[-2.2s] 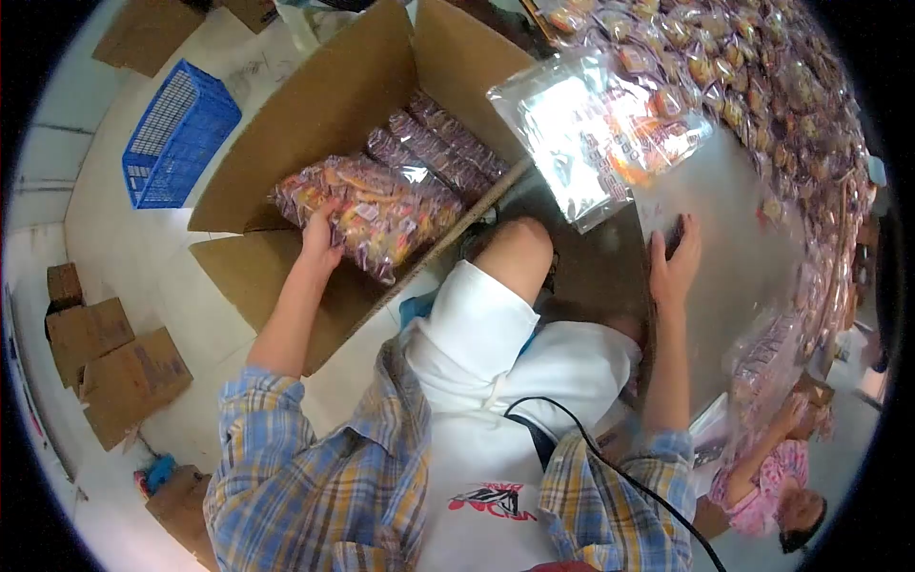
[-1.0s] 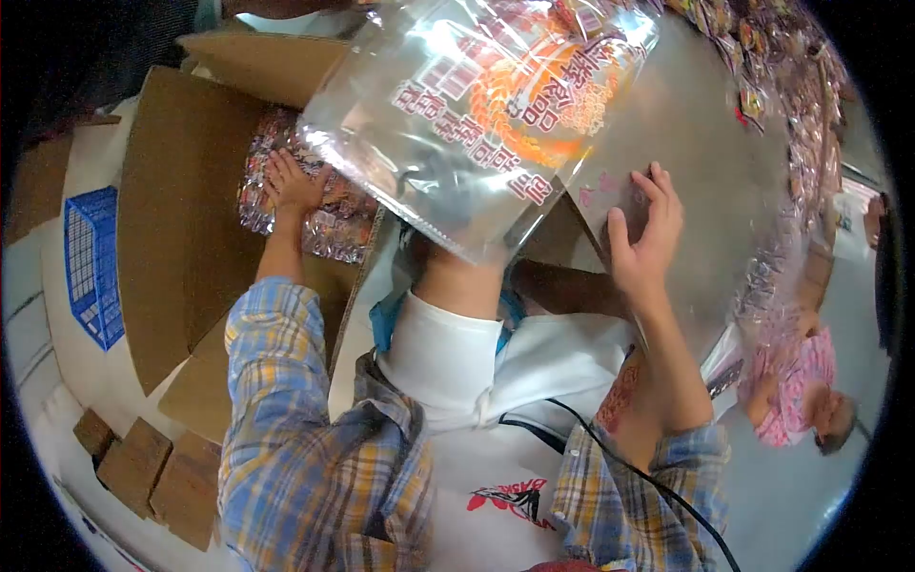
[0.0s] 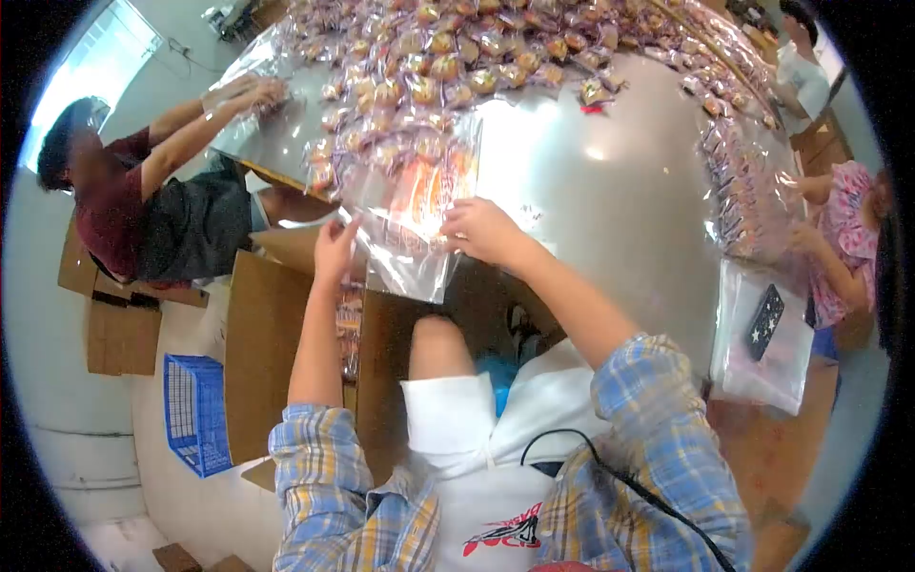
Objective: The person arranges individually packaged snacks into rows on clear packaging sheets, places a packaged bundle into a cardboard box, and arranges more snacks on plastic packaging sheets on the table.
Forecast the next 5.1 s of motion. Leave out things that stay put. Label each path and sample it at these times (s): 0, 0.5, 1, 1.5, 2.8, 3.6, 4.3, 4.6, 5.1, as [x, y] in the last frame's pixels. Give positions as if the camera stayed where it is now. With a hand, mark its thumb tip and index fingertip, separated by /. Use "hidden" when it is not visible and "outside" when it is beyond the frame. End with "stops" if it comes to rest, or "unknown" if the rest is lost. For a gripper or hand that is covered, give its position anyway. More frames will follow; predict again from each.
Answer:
clear printed plastic bag: [415, 214] [428, 197] [427, 191] [428, 216] [632, 156] [677, 171] [552, 234] [557, 233] [594, 219]
left hand: [356, 218]/[344, 220] [376, 199]/[362, 186] [432, 206]/[419, 180] [430, 235]/[408, 184] [479, 195]/[451, 176] [640, 86]/[625, 76] [475, 222]/[456, 220] [512, 202]/[496, 171] [596, 240]/[580, 198]
right hand: [445, 250]/[447, 239] [492, 180]/[493, 177] [469, 191]/[479, 175] [457, 200]/[454, 194] [748, 65]/[738, 68] [762, 35]/[757, 0] [643, 248]/[649, 215] [652, 244]/[658, 215] [669, 254]/[676, 229]

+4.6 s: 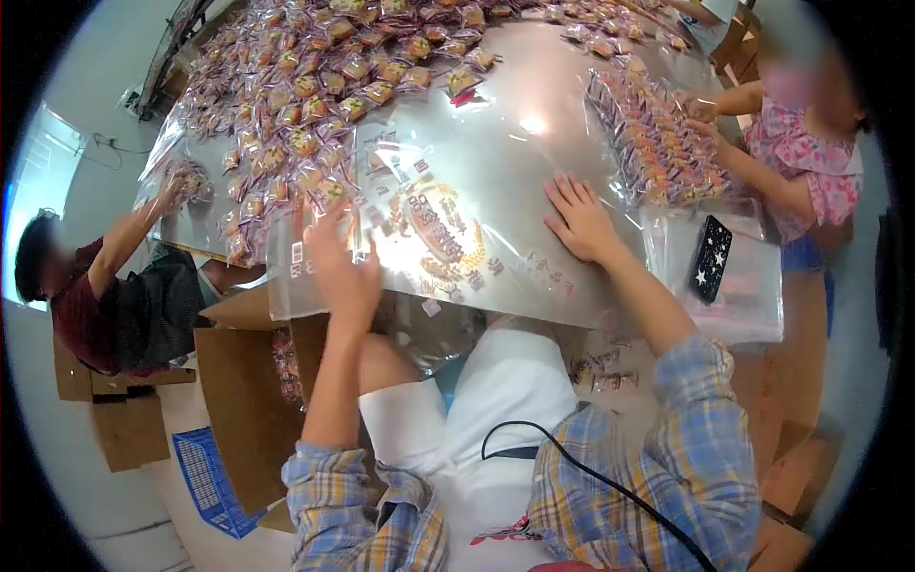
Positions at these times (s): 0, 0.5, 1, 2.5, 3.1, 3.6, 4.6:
clear printed plastic bag: [446, 236] [473, 214] [490, 219] [465, 192] [484, 182] [427, 192] [427, 192]
left hand: [369, 233]/[343, 212] [482, 233]/[457, 197] [446, 222]/[450, 210] [487, 320]/[485, 278] [513, 329]/[536, 288] unknown
right hand: [548, 217]/[550, 183] [570, 222]/[574, 192] [575, 277]/[585, 251] [565, 238]/[563, 229] unknown

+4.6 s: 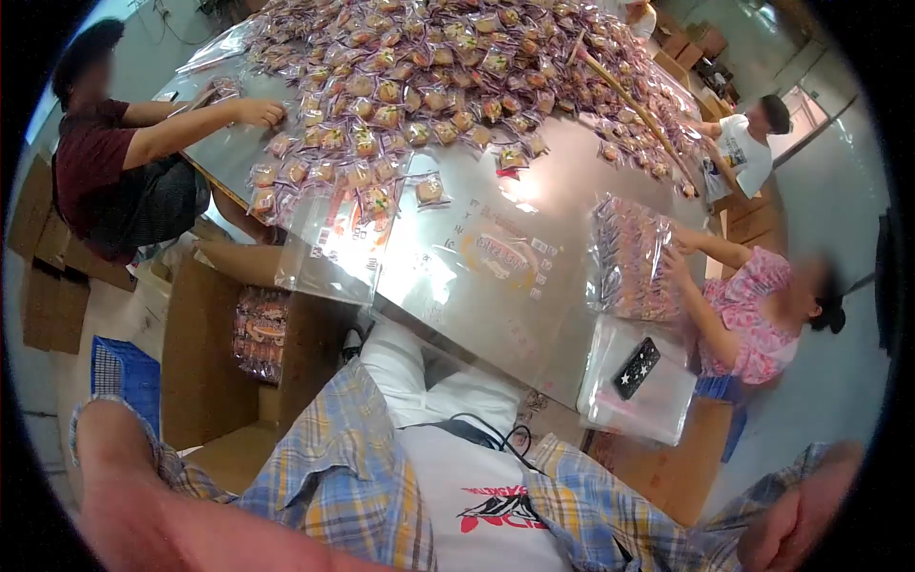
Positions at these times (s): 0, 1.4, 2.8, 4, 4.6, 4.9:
left hand: outside outside outside outside [400, 247]/[403, 212] [420, 226]/[394, 177]
right hand: [627, 399]/[648, 370] [630, 397]/[647, 363] [629, 444]/[642, 412] [672, 473]/[689, 442] [525, 310]/[537, 282] [515, 321]/[525, 296]

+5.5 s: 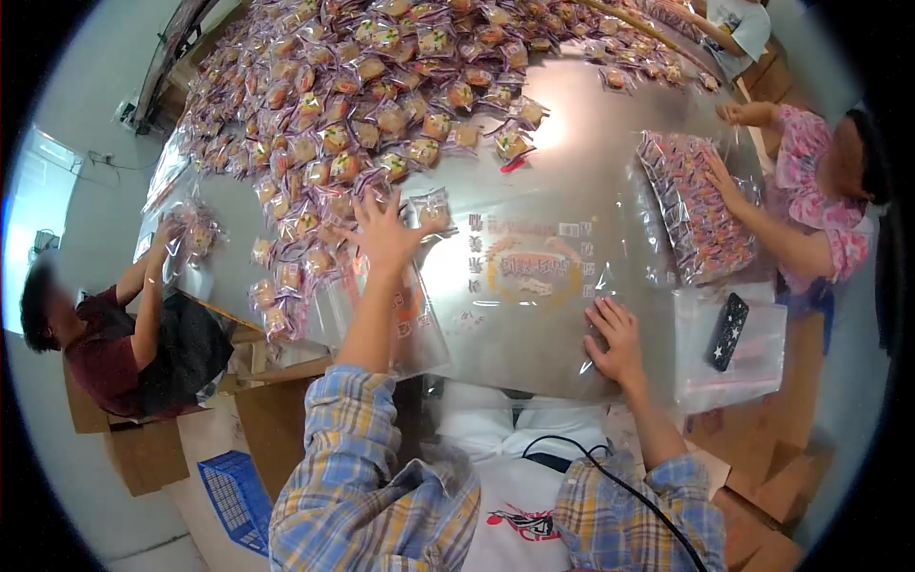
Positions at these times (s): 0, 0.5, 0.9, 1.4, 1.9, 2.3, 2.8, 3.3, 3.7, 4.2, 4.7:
clear printed plastic bag: [526, 275] [526, 281] [526, 281] [533, 280] [533, 278] [534, 279] [536, 277] [537, 277] [530, 285] [536, 291] [526, 318]
handful of purple-wrapped snacks: [426, 210] [423, 205] [419, 201] [399, 173] [403, 177] [408, 188] [401, 170] [387, 195] [371, 190] [390, 380] [478, 462]
left hand: [443, 226]/[394, 191] [429, 214]/[388, 192] [428, 211]/[394, 184] [415, 186]/[382, 162] [423, 196]/[388, 155] [428, 204]/[398, 170] [412, 190]/[383, 155] [410, 213]/[384, 185] [400, 210]/[371, 183] [402, 383]/[389, 355] [456, 474]/[491, 443]
right hand: [589, 339]/[589, 312] [600, 333]/[595, 318] [601, 332]/[596, 317] [602, 331]/[598, 316] [603, 331]/[599, 315] [604, 330]/[601, 316] [605, 330]/[601, 316] [603, 331]/[600, 314] [601, 333]/[599, 314] [589, 343]/[597, 304] [502, 429]/[499, 422]

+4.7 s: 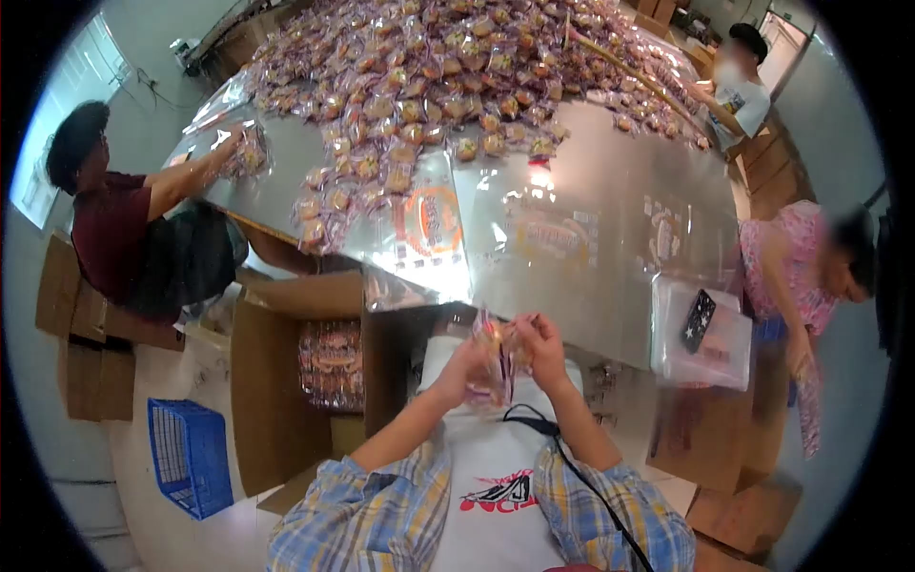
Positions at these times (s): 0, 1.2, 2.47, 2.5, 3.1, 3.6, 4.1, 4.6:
clear printed plastic bag: [546, 243] [546, 243] [544, 252] [545, 252] [548, 254] [548, 263] [559, 276] [554, 269]
handful of purple-wrapped snacks: [495, 353] [464, 401] [631, 352] [632, 354] [624, 362] [620, 363] [537, 348] [548, 274]
left hand: [485, 340]/[510, 334] [417, 373]/[440, 375] [508, 316]/[517, 301] [504, 315]/[513, 303] [517, 296]/[518, 288] [515, 301]/[516, 288] [533, 276]/[529, 271] [541, 284]/[546, 274]
right hand: [521, 321]/[516, 321] [488, 423]/[479, 385] [611, 361]/[648, 343] [613, 364]/[649, 347] [609, 371]/[643, 357] [605, 372]/[638, 356] [537, 362]/[537, 338] [538, 295]/[533, 279]

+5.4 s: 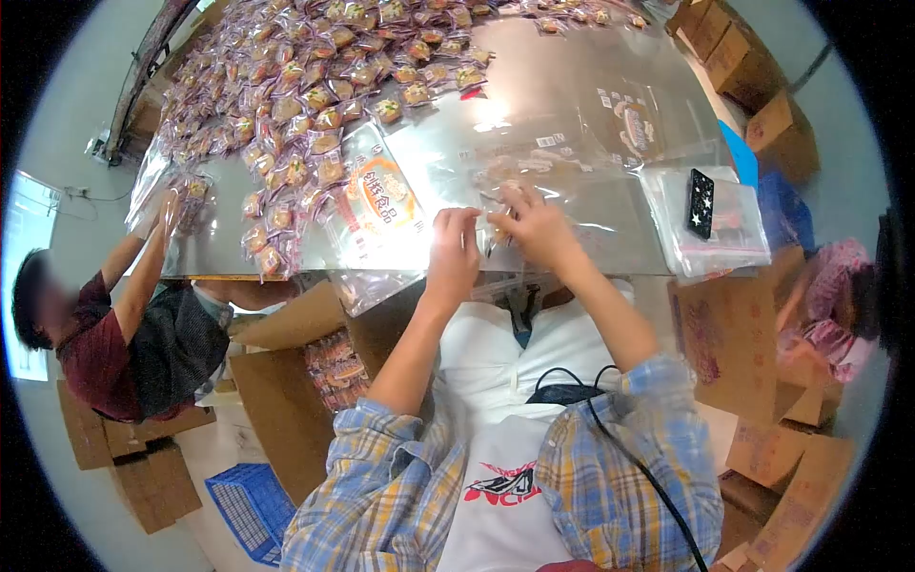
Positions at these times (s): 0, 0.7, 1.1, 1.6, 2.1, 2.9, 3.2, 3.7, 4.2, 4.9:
clear printed plastic bag: [532, 200] [487, 191] [506, 191] [475, 192] [546, 182] [543, 246] [538, 224] [541, 228] [497, 214] [569, 190]
handful of purple-wrapped snacks: [512, 204] [463, 154] [509, 122] [458, 168] [570, 122] [519, 236] [553, 199] [551, 224] [459, 189] [547, 155]
left hand: [470, 223]/[474, 212] [516, 279]/[528, 253] [501, 287]/[498, 272] [524, 304]/[532, 294] [470, 288]/[476, 292] [499, 287]/[502, 282] [470, 300]/[474, 294] [492, 281]/[490, 273] [525, 303]/[527, 289] [545, 275]/[528, 241]
right hand: [514, 229]/[493, 213] [467, 172]/[445, 153] [528, 144]/[522, 108] [451, 199]/[434, 191] [552, 135]/[561, 96] [543, 259]/[530, 250] [566, 190]/[565, 162] [558, 243]/[553, 225] [460, 230]/[447, 217] [547, 160]/[550, 138]

